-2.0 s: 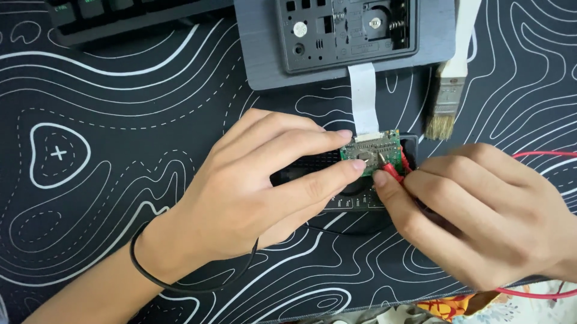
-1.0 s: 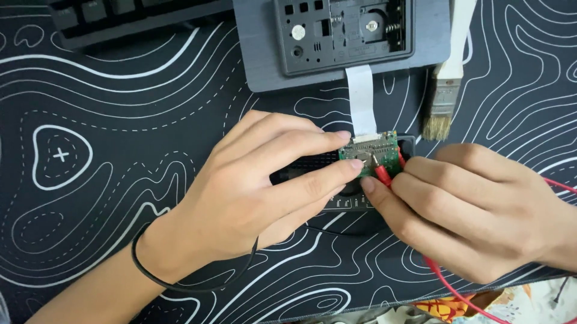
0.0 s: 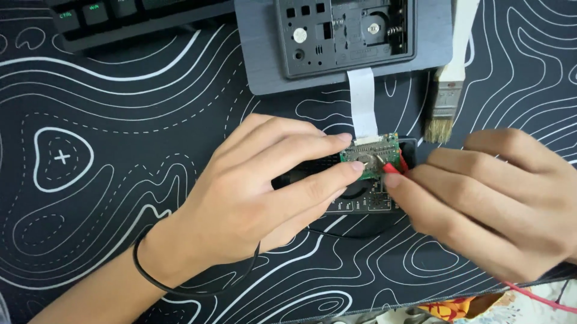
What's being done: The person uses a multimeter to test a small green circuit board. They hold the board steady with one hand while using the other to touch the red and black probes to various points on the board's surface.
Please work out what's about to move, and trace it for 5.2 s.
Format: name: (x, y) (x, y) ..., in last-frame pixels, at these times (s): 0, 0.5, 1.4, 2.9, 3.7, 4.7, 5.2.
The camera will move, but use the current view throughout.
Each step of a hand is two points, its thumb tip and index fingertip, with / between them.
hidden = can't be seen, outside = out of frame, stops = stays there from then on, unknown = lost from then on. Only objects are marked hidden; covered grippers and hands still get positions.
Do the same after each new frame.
red multimeter probe: (390, 169) (390, 175) (388, 176) (475, 196) (479, 137) (493, 154) (463, 161)
left hand: (340, 179)/(354, 168) (345, 178)/(356, 167) (343, 179)/(355, 168) (335, 183)/(350, 172) (336, 185)/(349, 171) (340, 181)/(355, 169) (326, 179)/(362, 180)
right hand: (401, 202)/(393, 181) (396, 205)/(391, 193) (382, 202)/(390, 192) (424, 183)/(426, 197) (437, 150)/(431, 136) (441, 167)/(427, 146) (421, 171)/(412, 149)

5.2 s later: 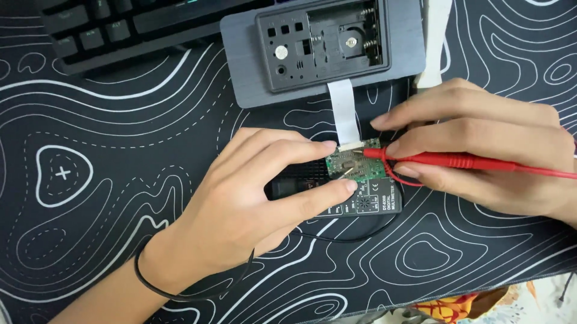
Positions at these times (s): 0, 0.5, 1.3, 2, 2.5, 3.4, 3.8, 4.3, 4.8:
red multimeter probe: (440, 159) (435, 159) (436, 157) (436, 157) (437, 158) (442, 155) (431, 156) (456, 146) (448, 144)
black multimeter probe: (341, 177) (323, 186) (289, 209) (287, 209) (281, 212) stops
left hand: (316, 182)/(347, 181) (325, 206)/(336, 171) (329, 193)/(339, 179) (329, 192)/(342, 178) (324, 194)/(336, 180) (326, 193)/(336, 181) (328, 191)/(336, 180) stops
right hand: (403, 170)/(394, 150) (399, 174)/(390, 154) (402, 172)/(390, 151) (400, 174)/(387, 150) (400, 171)/(390, 150) (405, 168)/(391, 146) (398, 176)/(381, 149) (416, 159)/(403, 141) (404, 158)/(391, 140)

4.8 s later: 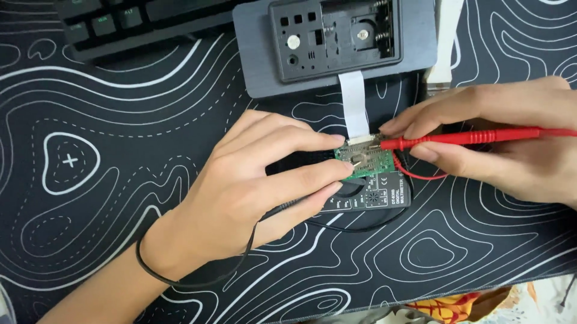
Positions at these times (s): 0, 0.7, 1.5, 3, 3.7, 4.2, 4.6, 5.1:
red multimeter probe: (458, 139) (491, 130) (496, 133) (492, 143) (488, 145) (492, 144) (459, 150) (443, 153)
right hand: (413, 153)/(400, 135) (445, 135)/(426, 139) (449, 141)/(429, 141) (445, 152)/(415, 137) (437, 148)/(413, 142) (444, 145)/(416, 145) (416, 163)/(387, 142) (408, 170)/(393, 144)

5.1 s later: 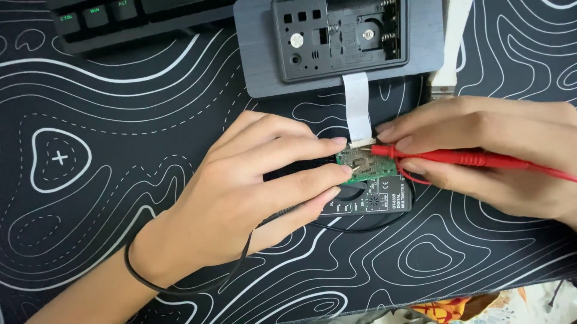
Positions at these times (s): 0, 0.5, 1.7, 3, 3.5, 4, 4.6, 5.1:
red multimeter probe: (448, 157) (454, 158) (448, 162) (465, 148) (481, 140) (477, 149) (465, 150) (468, 145)
right hand: (411, 174)/(397, 146) (411, 169)/(389, 143) (403, 173)/(385, 153) (420, 152)/(416, 154) (435, 144)/(430, 140) (429, 157)/(416, 139) (430, 158)/(413, 146) (428, 156)/(416, 143)

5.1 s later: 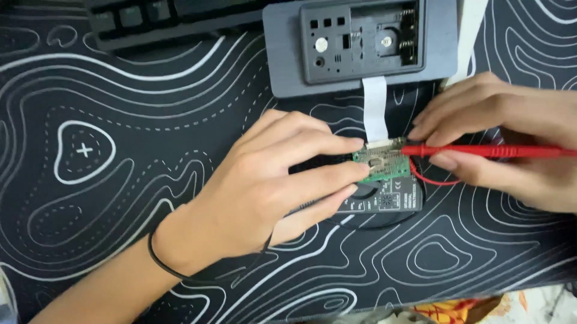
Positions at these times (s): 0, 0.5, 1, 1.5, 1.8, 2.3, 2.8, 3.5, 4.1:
red multimeter probe: (478, 151) (485, 161) (473, 161) (475, 159) (488, 160) (478, 164) (484, 170) (484, 179) (419, 181)
right hand: (440, 161)/(428, 148) (436, 174)/(426, 155) (434, 171)/(427, 153) (442, 169)/(427, 151) (452, 166)/(435, 152) (435, 176)/(426, 155) (440, 184)/(424, 174) (438, 167)/(438, 143) (432, 206)/(431, 200)

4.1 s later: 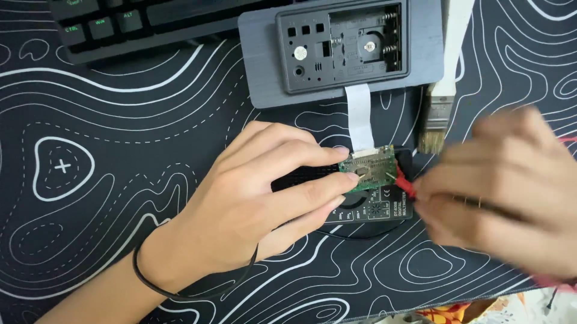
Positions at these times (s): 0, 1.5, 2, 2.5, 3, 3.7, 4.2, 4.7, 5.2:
red multimeter probe: (408, 187) (487, 162) (484, 164) (484, 162) (470, 169) (465, 177) (458, 186) (454, 195) (441, 199)
left hand: (338, 198)/(351, 181) (335, 195)/(350, 179) (339, 191)/(348, 180) (339, 192)/(348, 179) (339, 191)/(347, 179) (338, 190)/(347, 180) (340, 189)/(345, 182) (337, 192)/(341, 184) (336, 197)/(340, 186)
right hand: (421, 213)/(420, 206) (443, 177)/(411, 161) (448, 169)/(413, 158) (445, 168)/(415, 160) (429, 184)/(397, 159) (419, 192)/(386, 168) (421, 195)/(386, 165) (416, 202)/(387, 173) (404, 205)/(380, 173)

